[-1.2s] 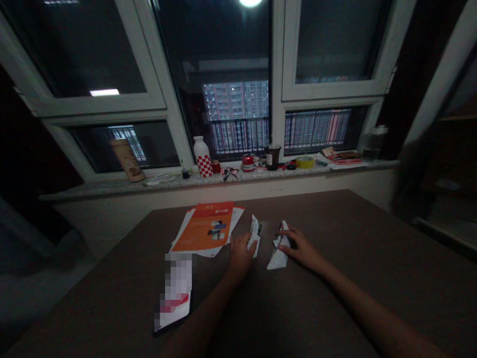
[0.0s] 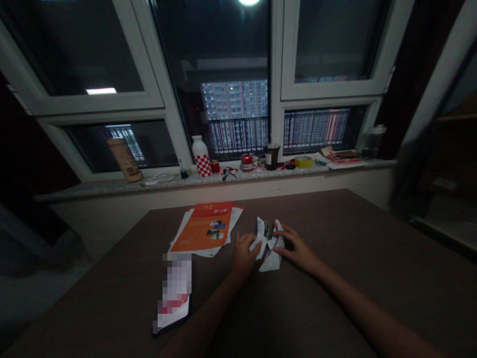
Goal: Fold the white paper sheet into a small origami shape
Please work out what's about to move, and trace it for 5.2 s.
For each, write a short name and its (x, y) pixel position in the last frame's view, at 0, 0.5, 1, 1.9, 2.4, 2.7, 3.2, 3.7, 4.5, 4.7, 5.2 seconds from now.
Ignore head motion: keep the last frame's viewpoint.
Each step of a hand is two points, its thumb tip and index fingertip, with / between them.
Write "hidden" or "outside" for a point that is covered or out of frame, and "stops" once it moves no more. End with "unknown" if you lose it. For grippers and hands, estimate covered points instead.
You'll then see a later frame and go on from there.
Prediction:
left hand: (260, 242)/(259, 245) (260, 243)/(261, 244) (262, 245)/(262, 244) (262, 241)/(267, 239) (265, 243)/(269, 238) (266, 244)/(269, 237) (268, 244)/(271, 233) (268, 246)/(272, 233) (268, 245)/(269, 248) (270, 244)/(270, 248) (268, 243)/(268, 243)
right hand: (276, 250)/(274, 234) (275, 251)/(273, 234) (275, 251)/(273, 233) (277, 247)/(277, 223) (278, 246)/(280, 221) (278, 247)/(279, 221) (277, 248)/(279, 221) (277, 248)/(278, 221) (275, 246)/(278, 223) (274, 245)/(277, 223) (276, 242)/(282, 223)

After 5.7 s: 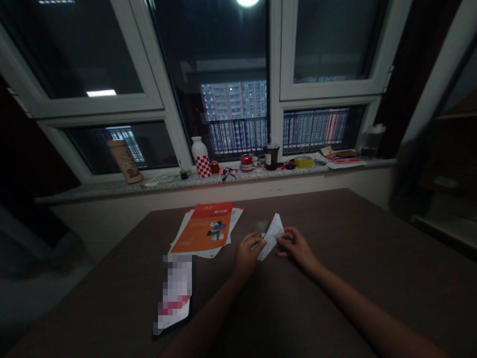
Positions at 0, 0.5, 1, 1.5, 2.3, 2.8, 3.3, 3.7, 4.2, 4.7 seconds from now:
folded white paper boat: (271, 238) (273, 239) (273, 239) (273, 245) (270, 245) (270, 246) (269, 245) (270, 238) (280, 222) (301, 225)
left hand: (264, 242)/(266, 242) (267, 244)/(267, 240) (266, 243)/(268, 243) (265, 246)/(267, 245) (256, 241)/(260, 238) (254, 242)/(259, 241) (256, 242)/(259, 239) (254, 241)/(255, 231) (254, 245)/(257, 236) (255, 245)/(258, 238)
right hand: (279, 239)/(283, 232) (278, 238)/(278, 233) (276, 240)/(277, 240) (283, 245)/(278, 242) (283, 241)/(281, 237) (283, 241)/(279, 242) (281, 249)/(273, 237) (282, 247)/(277, 233) (290, 239)/(278, 229) (296, 241)/(290, 244)

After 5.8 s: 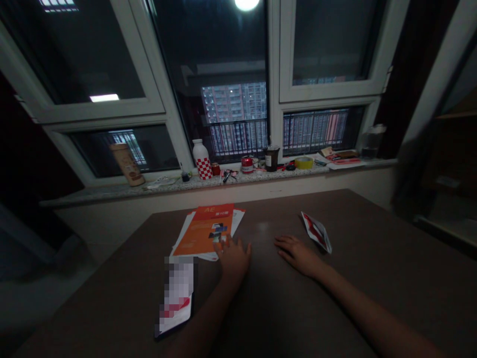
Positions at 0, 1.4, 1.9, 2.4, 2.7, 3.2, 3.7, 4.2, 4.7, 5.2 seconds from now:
orange cover sheet with white printed back: (206, 230) (221, 231) (245, 232) (256, 231) (261, 232) (265, 230) (271, 229) (269, 228) (266, 220) (253, 216)
white printed sheet with blue picture: hidden hidden hidden hidden hidden (273, 262) (278, 262) (281, 260) (284, 255) (284, 256)
left hand: (248, 244)/(239, 237) (236, 235)/(237, 233) (260, 247)/(260, 253) (261, 250)/(259, 254) (263, 252)/(261, 255) (264, 249)/(266, 248) (263, 252)/(260, 250) (249, 246)/(249, 246) (244, 243)/(244, 244) (235, 239)/(235, 236)
right hand: (279, 253)/(273, 245) (279, 253)/(273, 244) (284, 245)/(277, 231) (278, 250)/(271, 246) (278, 247)/(274, 247) (283, 241)/(281, 243) (286, 240)/(285, 243) (290, 234)/(289, 223) (273, 265)/(262, 257) (276, 268)/(265, 263)

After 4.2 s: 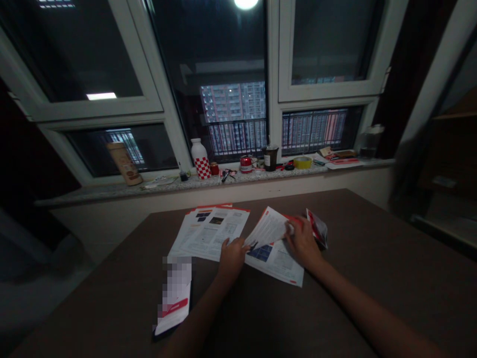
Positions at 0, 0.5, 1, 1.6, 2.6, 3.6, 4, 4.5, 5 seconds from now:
orange cover sheet with white printed back: (267, 228) (264, 220) (252, 216) (243, 222) (229, 232) (230, 255) stops
white printed sheet with blue picture: (279, 260) (283, 255) (282, 256) (285, 254) (289, 254) (291, 255) (292, 255) (293, 255) (289, 253)
left hand: (247, 246)/(247, 246) (243, 242)/(242, 243) (233, 239)/(234, 236) (255, 249)/(261, 239) (247, 250)/(247, 237) (249, 244)/(248, 244) (249, 247)/(250, 234) (246, 247)/(246, 234) (256, 249)/(245, 236)
right hand: (289, 234)/(287, 222) (271, 264)/(260, 256) (274, 267)/(263, 263) (274, 268)/(266, 262) (276, 269)/(266, 251) (278, 271)/(268, 253) (276, 267)/(269, 246) (277, 266)/(270, 247) (279, 277)/(271, 249)

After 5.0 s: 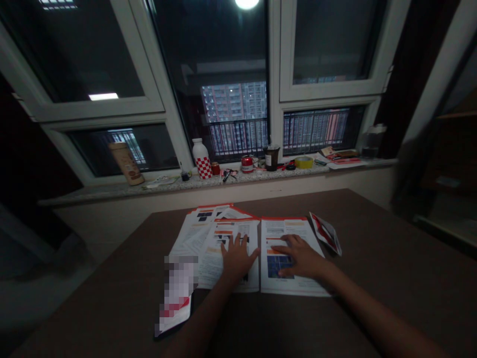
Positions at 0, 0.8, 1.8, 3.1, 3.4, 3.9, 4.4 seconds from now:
orange cover sheet with white printed back: (230, 254) (229, 240) (278, 260) (280, 261) stops
white printed sheet with blue picture: (291, 254) (275, 249) (252, 219) (243, 242) (239, 242) (232, 237) (226, 230)
left hand: (258, 249)/(246, 236) (252, 238)/(252, 226) (249, 243)/(246, 235) (238, 244)/(240, 237) (246, 245)/(240, 236) (247, 246)/(240, 237) (234, 239)/(231, 230)
right hand: (281, 278)/(273, 249) (271, 256)/(268, 236) (295, 240)/(292, 225) (299, 242)/(289, 232) stops

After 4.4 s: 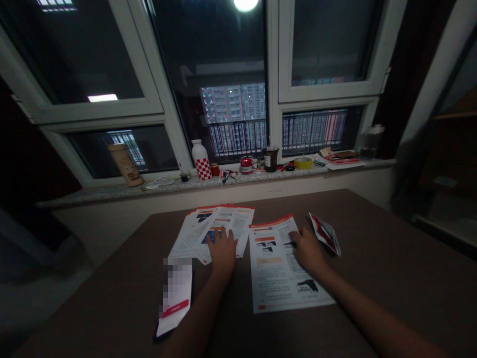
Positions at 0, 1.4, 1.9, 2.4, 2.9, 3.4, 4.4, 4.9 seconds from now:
orange cover sheet with white printed back: (282, 263) (275, 258) (270, 251) (268, 244) (268, 239) (269, 240) (268, 243) (274, 247)
white printed sheet with blue picture: (226, 231) (212, 229) stops
left hand: (234, 240)/(231, 231) (256, 254)/(259, 246) (270, 285)/(268, 257) (263, 270)/(263, 256) (260, 252)/(252, 234) (255, 249)/(245, 227) (261, 258)/(262, 252) (266, 261)/(269, 255)
right hand: (300, 243)/(291, 234) (277, 265)/(271, 257) (282, 292)/(267, 250) (281, 273)/(273, 250) (294, 254)/(281, 238) (290, 240)/(286, 224) (281, 248)/(277, 248) (280, 248)/(278, 241)

